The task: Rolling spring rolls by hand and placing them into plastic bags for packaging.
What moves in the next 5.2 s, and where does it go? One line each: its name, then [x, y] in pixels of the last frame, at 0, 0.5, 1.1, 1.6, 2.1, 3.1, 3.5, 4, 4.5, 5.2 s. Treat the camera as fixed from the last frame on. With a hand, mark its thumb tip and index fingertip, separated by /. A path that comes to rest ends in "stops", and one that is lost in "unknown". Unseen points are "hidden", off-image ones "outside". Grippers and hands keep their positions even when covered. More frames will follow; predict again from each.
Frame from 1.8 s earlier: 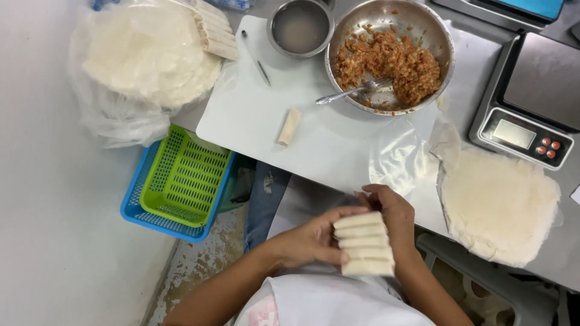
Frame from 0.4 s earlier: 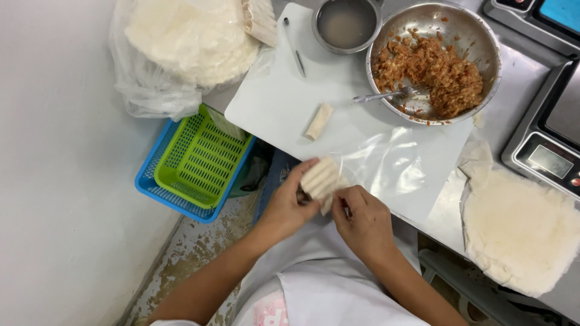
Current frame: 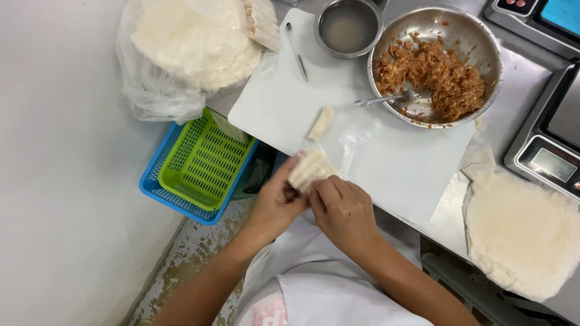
bunch of spring rolls: [311, 172] [286, 139] [275, 107] [292, 83] [345, 195] [473, 221] [485, 223] [490, 225] [478, 197] [451, 205]
single spring roll: [321, 124] [321, 124] [321, 124] [321, 124] [321, 124] [323, 126] [311, 84] [322, 30] [327, 89] [376, 168]
clear plastic bag: [337, 149] [290, 102] [278, 95] [277, 110] [303, 198] [443, 200] [457, 199] [459, 203] [449, 182] [423, 184]
left hand: [314, 197]/[303, 156] [292, 158]/[259, 128] [287, 123]/[242, 95] [302, 102]/[259, 73] [333, 210]/[345, 166] [323, 135]/[317, 122] [309, 93]/[308, 80] [317, 25]/[319, 17] [314, 94]/[318, 81] [351, 169]/[365, 160]
right hand: [316, 187]/[317, 191] [288, 171]/[288, 170] [264, 154]/[263, 156] [269, 171]/[268, 174] [367, 146]/[364, 141] [554, 202]/[506, 190] [572, 209]/[525, 198] [575, 214]/[529, 198] [566, 173]/[522, 156] [529, 175]/[487, 158]

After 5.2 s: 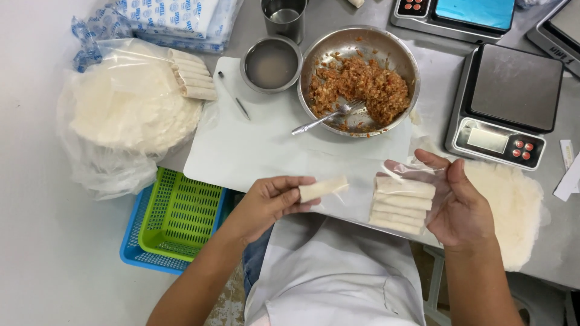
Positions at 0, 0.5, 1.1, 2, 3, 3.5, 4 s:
bunch of spring rolls: [401, 205] [384, 214] [360, 207] [358, 206] [373, 202] [380, 200] [379, 199]
single spring roll: [323, 188] [340, 192] [335, 177] [354, 183] [370, 176] [378, 172] [375, 171]
clear plastic bag: [370, 192] [351, 204] [338, 201] [333, 197] [345, 196] [351, 195] [354, 197]
left hand: [300, 196]/[313, 183] [312, 198]/[329, 184] [302, 188]/[312, 178] [300, 178]/[316, 184] [369, 161]/[347, 175] [330, 185]/[337, 187] [330, 179]/[342, 177]
right hand: [456, 161]/[418, 154] [430, 168]/[392, 164] [344, 165]/[339, 157] [325, 163]/[319, 155] [427, 199]/[418, 193] [385, 220]/[396, 180] [379, 227]/[389, 178]

